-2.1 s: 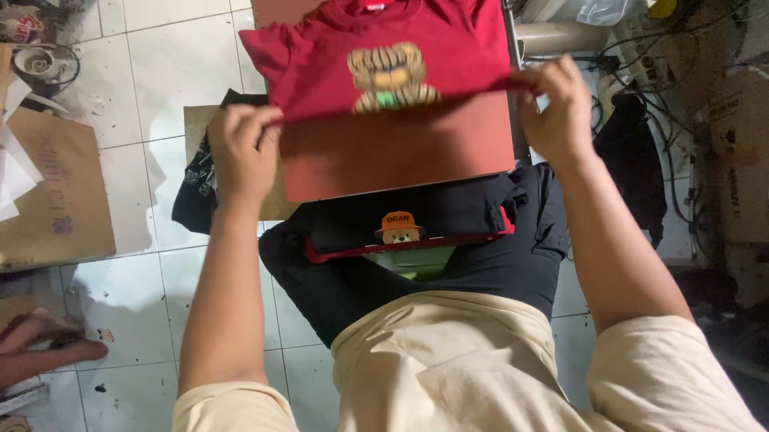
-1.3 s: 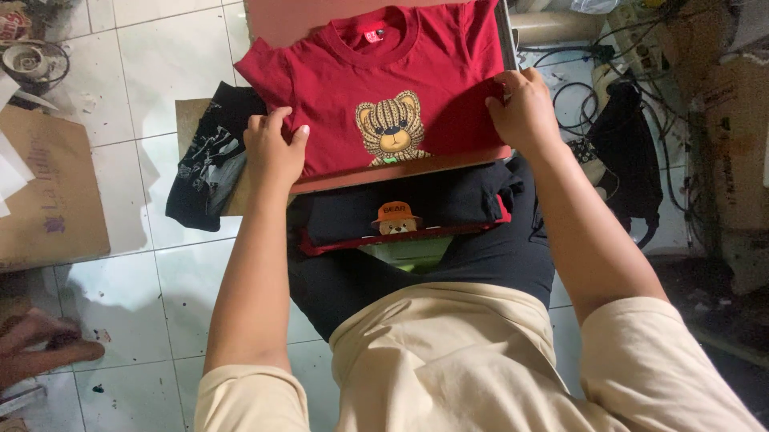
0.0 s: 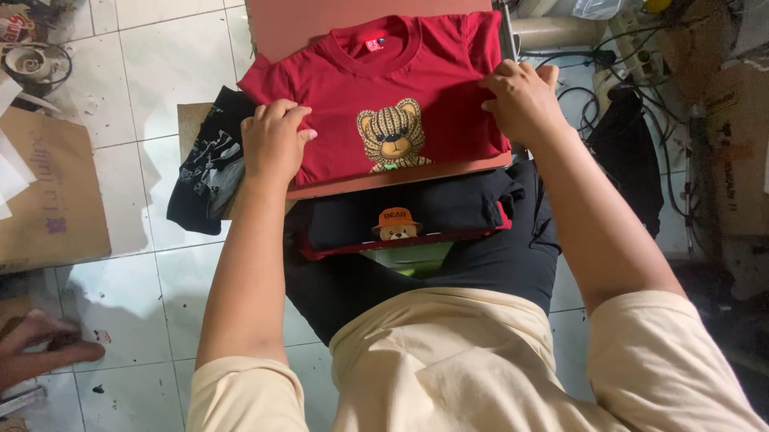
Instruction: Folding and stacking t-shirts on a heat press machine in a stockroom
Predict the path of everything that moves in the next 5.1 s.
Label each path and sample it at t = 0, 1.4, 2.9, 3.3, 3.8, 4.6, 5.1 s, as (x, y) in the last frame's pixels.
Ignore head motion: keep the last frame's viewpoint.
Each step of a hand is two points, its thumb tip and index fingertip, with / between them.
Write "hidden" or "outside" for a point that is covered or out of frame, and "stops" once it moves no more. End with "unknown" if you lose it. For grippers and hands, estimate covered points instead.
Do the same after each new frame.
red t-shirt with teddy bear print: (387, 102) (385, 104) (388, 123) (385, 127) (387, 123) (392, 125) (400, 193)
left hand: (312, 133)/(306, 111) (301, 119)/(296, 107) (324, 134)/(308, 101) (325, 151)/(308, 117) (343, 176)/(324, 150) (312, 165)/(313, 155) (323, 224)/(320, 221)
right hand: (488, 105)/(484, 87) (495, 86)/(494, 79) (450, 123)/(459, 82) (467, 125)/(470, 96) (470, 150)/(474, 130) (489, 145)/(494, 134) (489, 214)/(493, 203)

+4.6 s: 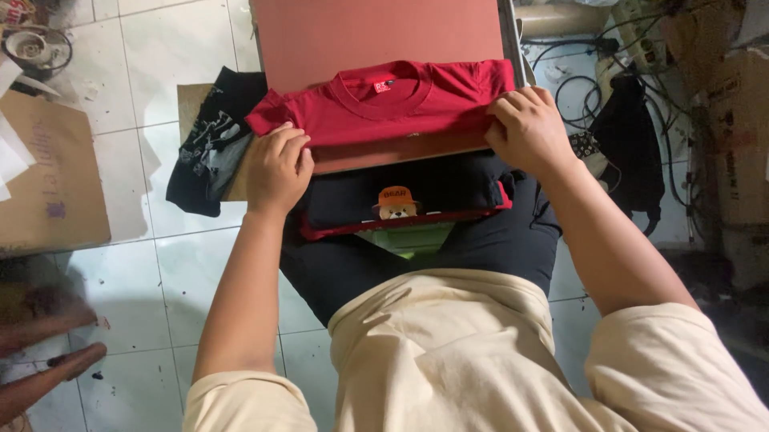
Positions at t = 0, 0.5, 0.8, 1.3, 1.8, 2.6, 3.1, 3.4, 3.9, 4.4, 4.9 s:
red t-shirt with teddy bear print: (390, 106) (399, 176) (399, 180) (398, 179) (399, 182) (401, 182) (401, 186) stops
salmon-colored sliding heat press platen: (381, 42) (381, 42) (381, 42) (381, 42) (381, 42) (381, 42) (381, 42) (371, 69) (373, 53) (373, 41) (373, 36)
left hand: (308, 148)/(309, 137) (320, 209)/(317, 205) (337, 210)/(326, 202) (363, 195)/(356, 165) (368, 227)/(360, 168) (367, 225)/(361, 170) (359, 190)/(348, 173) (340, 172)/(331, 156) (341, 162)/(331, 150) (336, 136)/(326, 124) (328, 105)/(322, 93)
right hand: (490, 126)/(495, 115) (489, 198)/(493, 186) (476, 191)/(485, 176) (438, 186)/(439, 153) (446, 216)/(432, 155) (449, 217)/(433, 156) (439, 173)/(450, 156) (454, 149)/(462, 135) (458, 133)/(460, 128) (455, 104)/(460, 100) (451, 79)/(459, 65)

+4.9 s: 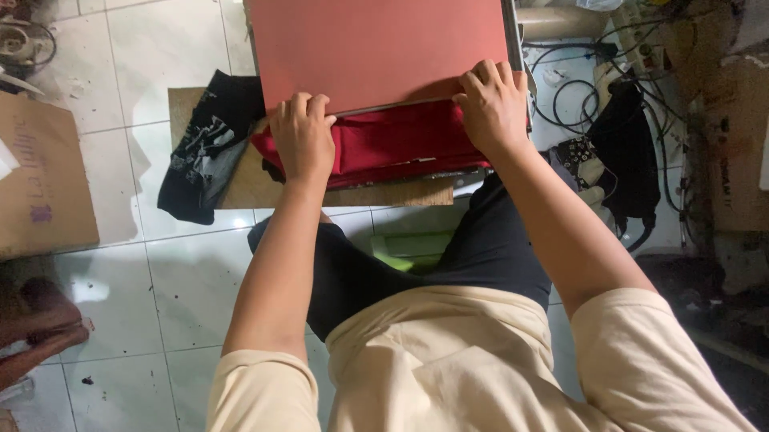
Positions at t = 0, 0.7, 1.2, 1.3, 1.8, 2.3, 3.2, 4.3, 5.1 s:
red t-shirt with teddy bear print: (394, 142) (399, 152) (397, 152) (394, 152) (387, 156) (386, 193) stops
black t-shirt with red and white photo print: (208, 146) (208, 146) (208, 146) (208, 146) (208, 146) (167, 167) (42, 222) (347, 75) (345, 127)
salmon-colored sliding heat press platen: (380, 50) (379, 49) (379, 49) (379, 49) (379, 49) (379, 49) (379, 49) (379, 49) outside
left hand: (329, 116)/(324, 104) (374, 157)/(378, 125) (342, 159)/(329, 134) (332, 159)/(320, 136) (336, 163)/(320, 140) (216, 199)/(214, 204) (80, 231)/(82, 223) (302, 129)/(294, 115) (278, 122)/(243, 107)
right hand: (456, 94)/(466, 81) (408, 155)/(408, 126) (455, 142)/(465, 109) (455, 145)/(465, 111) (456, 150)/(458, 125) (281, 154)/(280, 152) (176, 165)/(164, 158) (443, 111)/(450, 86) (473, 89)/(493, 74)

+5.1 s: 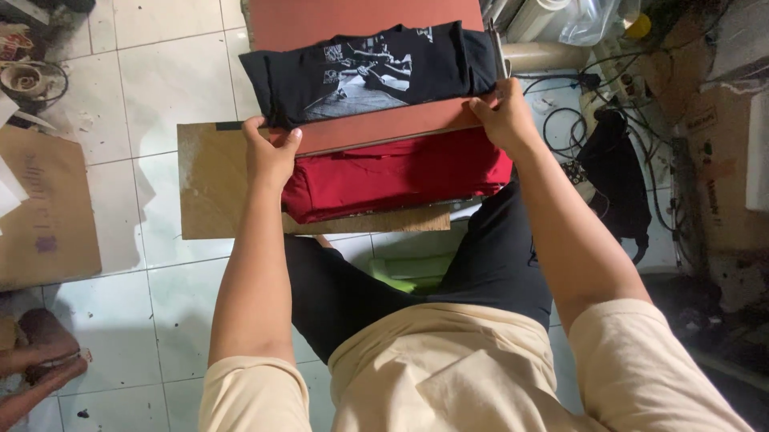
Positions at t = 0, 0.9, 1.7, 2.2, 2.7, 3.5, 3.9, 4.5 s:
black t-shirt with red and white photo print: (370, 76) (370, 76) (370, 76) (401, 119) (404, 121) (429, 115) (405, 127) (413, 98)
salmon-colored sliding heat press platen: (367, 22) (378, 53) stops
left hand: (295, 135)/(263, 122) (306, 162)/(272, 149) (305, 168)/(270, 155) (286, 158)/(287, 151) (345, 119)/(339, 89) (348, 171)/(346, 174) (341, 120)/(328, 83) (286, 97)/(303, 94)
right hand: (478, 105)/(495, 92) (482, 140)/(503, 126) (484, 145)/(516, 100) (484, 133)/(486, 122) (458, 100)/(451, 75) (459, 162)/(456, 155) (447, 108)/(448, 76) (469, 82)/(460, 76)

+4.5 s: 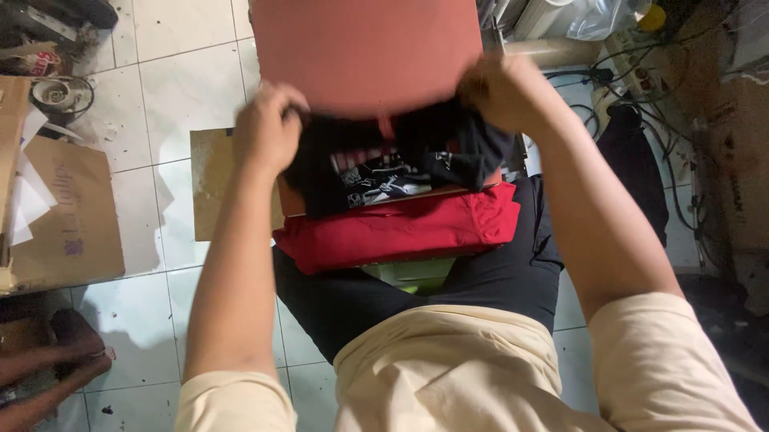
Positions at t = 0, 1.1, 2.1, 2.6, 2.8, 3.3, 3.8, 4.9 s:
black t-shirt with red and white photo print: (390, 156) (378, 105) (352, 39) (377, 90) stops
left hand: (285, 115)/(301, 112) (294, 153)/(297, 158) (174, 50)/outside (300, 154)/(291, 153) (303, 167)/(292, 167) (309, 174)/(295, 177) (307, 180)/(295, 182) (387, 172)/(360, 127)
right hand: (471, 93)/(463, 87) (469, 127)/(475, 127) (513, 12)/outside (472, 127)/(476, 121) (475, 140)/(480, 134) (475, 155)/(489, 150) (478, 156)/(491, 150) (401, 140)/(410, 95)

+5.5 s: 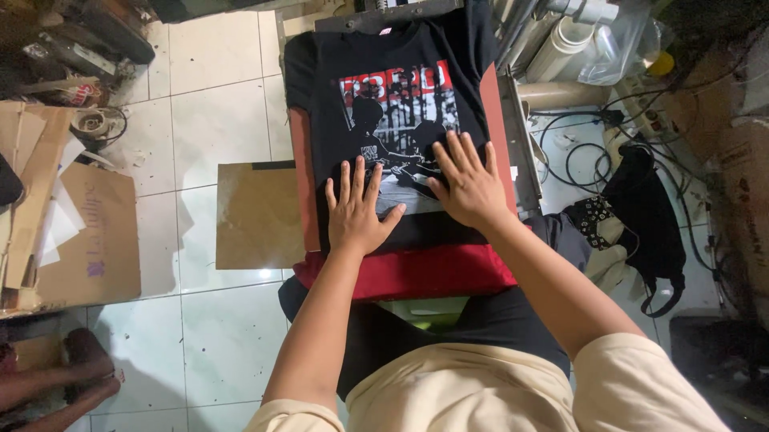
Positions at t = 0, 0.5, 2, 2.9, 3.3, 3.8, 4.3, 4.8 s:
left hand: (402, 208)/(379, 164) (401, 210)/(377, 167) (390, 198)/(380, 167) (396, 203)/(377, 167) (397, 211)/(373, 169) (391, 198)/(372, 170) stops
right hand: (429, 182)/(438, 144) (425, 211)/(434, 169) (446, 197)/(449, 168) (445, 196)/(448, 168) (427, 191)/(433, 153) (432, 189)/(445, 152) (405, 205)/(407, 166) (432, 189)/(444, 153)

